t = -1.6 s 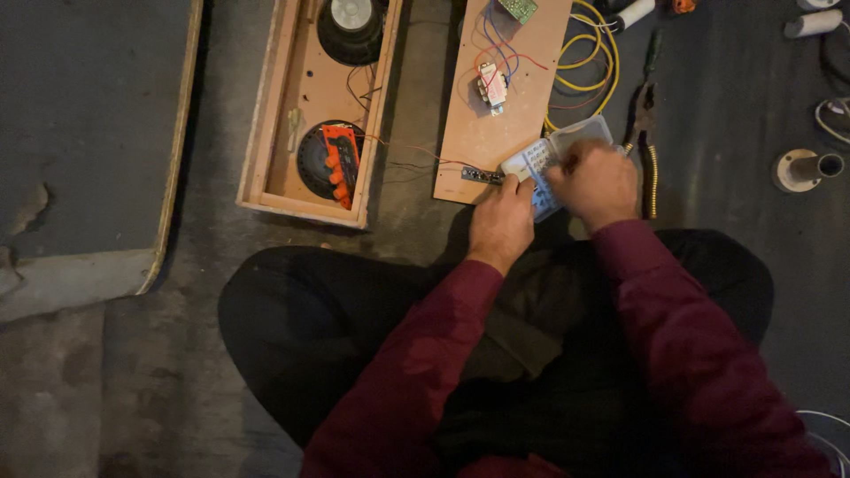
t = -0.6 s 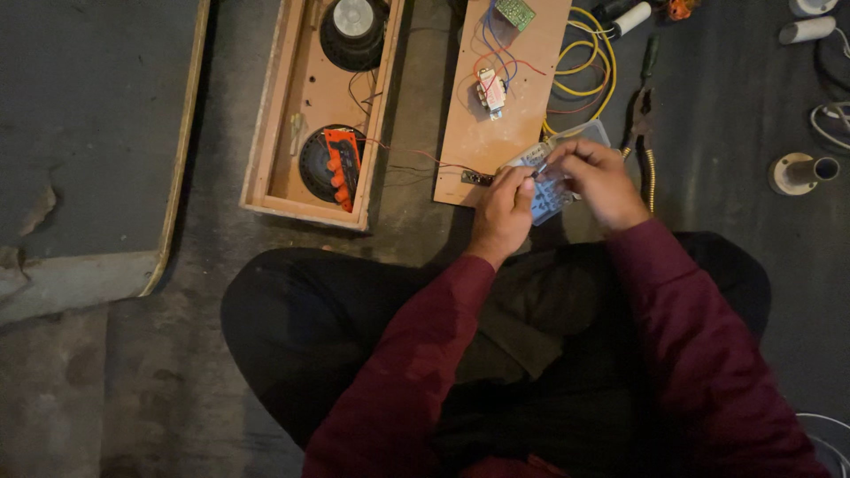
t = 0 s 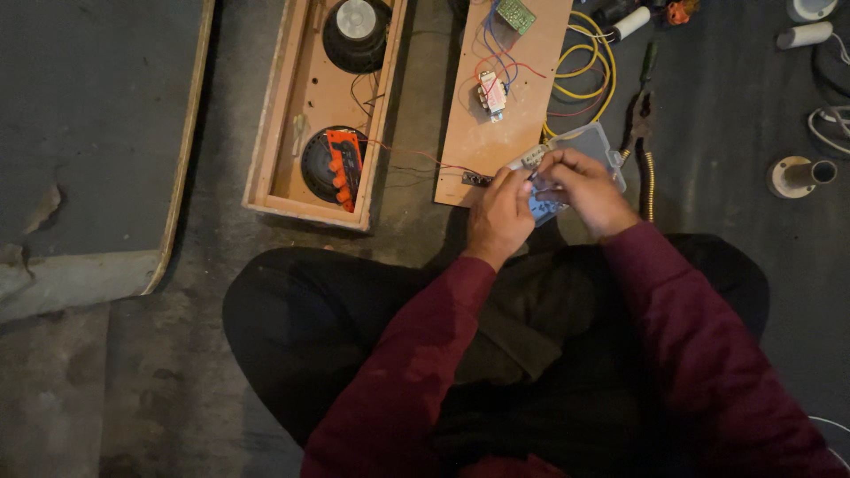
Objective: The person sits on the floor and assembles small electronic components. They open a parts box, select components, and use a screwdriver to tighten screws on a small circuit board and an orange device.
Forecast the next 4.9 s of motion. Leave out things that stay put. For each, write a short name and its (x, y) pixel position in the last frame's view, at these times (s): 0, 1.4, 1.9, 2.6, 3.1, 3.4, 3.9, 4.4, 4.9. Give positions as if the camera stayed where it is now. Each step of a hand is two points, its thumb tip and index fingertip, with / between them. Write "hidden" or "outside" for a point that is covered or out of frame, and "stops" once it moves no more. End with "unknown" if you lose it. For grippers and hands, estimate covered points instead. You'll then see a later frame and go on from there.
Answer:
clear plastic parts box: (558, 175) (523, 175) (606, 123) (616, 126) stops
green-handled screwdriver: hidden hidden hidden (542, 183) (539, 187) (536, 187) (518, 184) (508, 181) (506, 183)
left hand: (526, 186)/(529, 175) (499, 191)/(491, 180) (502, 194)/(499, 187) (492, 193)/(491, 187) stops
right hand: (549, 171)/(541, 171) (497, 189)/(548, 161) (576, 142)/(633, 114) (555, 186)/(555, 188) (552, 184)/(557, 182) (548, 182)/(552, 179) (518, 178)/(539, 185) (517, 185)/(523, 183) (526, 200)/(523, 186)

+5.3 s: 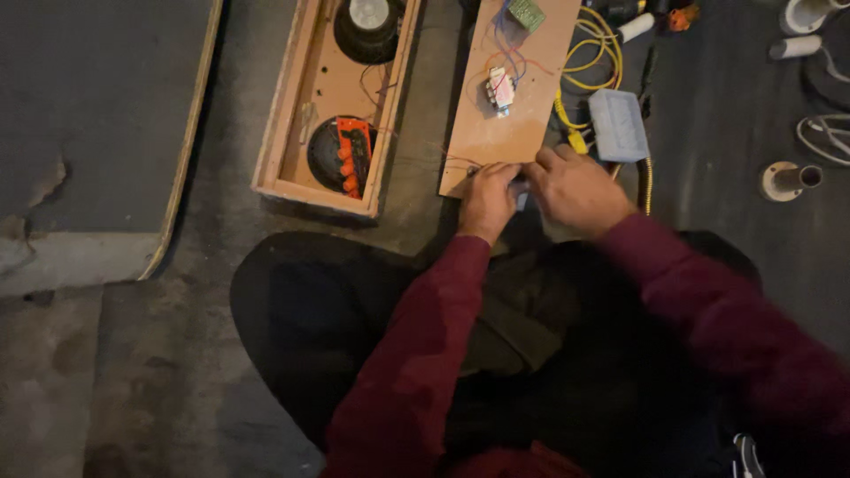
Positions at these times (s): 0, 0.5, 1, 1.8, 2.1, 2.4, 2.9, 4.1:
green-handled screwdriver: (517, 171) (517, 169) (512, 163) (514, 162) (516, 166) (518, 161) (520, 165) (530, 155)
left hand: (508, 186)/(521, 164) (504, 174)/(510, 167) (495, 181)/(506, 165) (507, 169)/(508, 155) (505, 172)/(511, 156) (501, 172)/(509, 156) (513, 171)/(508, 152) (514, 172)/(514, 150)
right hand: (530, 191)/(532, 166) (534, 140)/(524, 153) (516, 146)/(521, 176) (513, 169)/(523, 155) (526, 171)/(519, 156) (521, 165)/(527, 150) (523, 175)/(519, 152) (521, 167)/(531, 147)

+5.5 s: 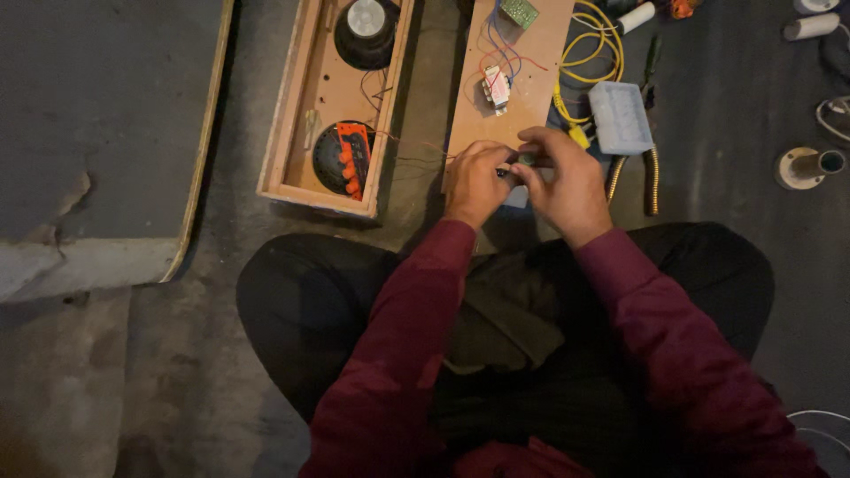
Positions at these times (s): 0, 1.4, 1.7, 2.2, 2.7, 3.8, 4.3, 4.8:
green-handled screwdriver: (525, 159) (524, 155) (526, 156) (529, 153) (524, 157) (485, 137) (486, 138) (514, 162)
left hand: (510, 176)/(509, 160) (513, 171)/(508, 155) (510, 172)/(506, 157) (508, 175)/(508, 158) (515, 174)/(506, 157) (498, 152)/(490, 141) (500, 152)/(491, 142) (490, 181)/(491, 168)
right hand: (515, 171)/(521, 141) (521, 166)/(520, 141) (517, 165)/(525, 141) (524, 163)/(524, 135) (518, 166)/(520, 137) (504, 180)/(511, 176) (523, 164)/(532, 158) (504, 170)/(510, 151)

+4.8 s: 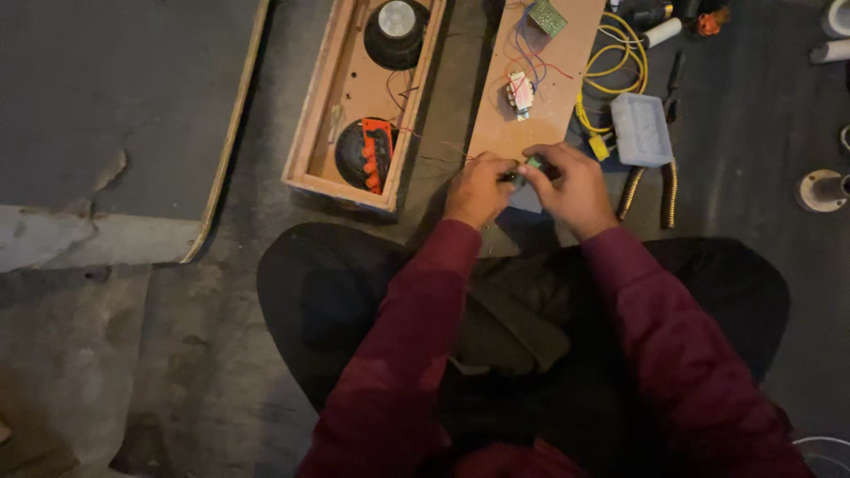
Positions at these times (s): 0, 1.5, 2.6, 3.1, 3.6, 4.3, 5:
green-handled screwdriver: (534, 163) (528, 158) (507, 164) (514, 158) (519, 160) (517, 166) (515, 159)
left hand: (507, 182)/(509, 170) (498, 166)/(493, 166) (508, 171)/(509, 150) (506, 167)/(513, 144) (502, 170)/(516, 142) (507, 165)/(513, 141) (500, 171)/(517, 146)
right hand: (523, 170)/(531, 152) (515, 161)/(526, 146) (508, 176)/(504, 152) (507, 172)/(519, 149) (519, 167)/(519, 148) (524, 164)/(515, 150) (515, 166)/(524, 148)

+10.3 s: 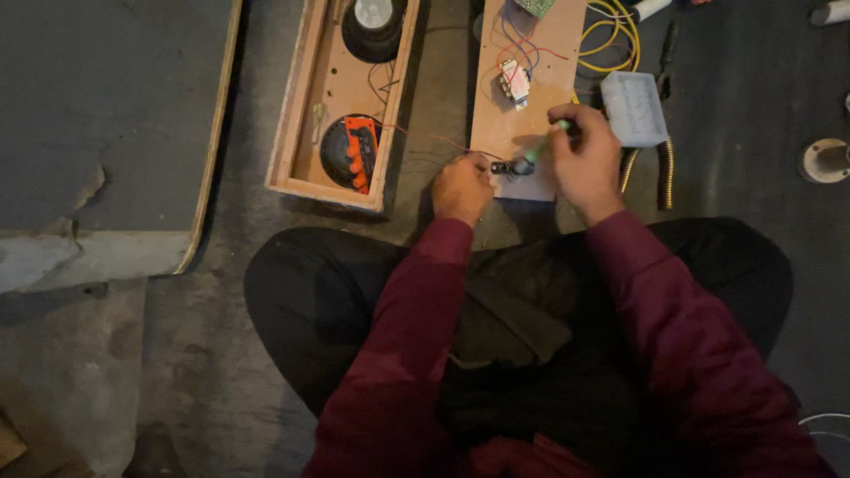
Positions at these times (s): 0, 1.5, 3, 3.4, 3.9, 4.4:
green-handled screwdriver: (547, 139) (512, 151) stops
left hand: (486, 175)/(485, 165) (502, 157)/(501, 145) (489, 157)/(499, 139) (499, 158)/(494, 137) (499, 156)/(494, 139) (506, 161)/(503, 139)
right hand: (558, 129)/(556, 115) (511, 155)/(511, 138) (505, 156)/(511, 135) (509, 158)/(506, 140) stops

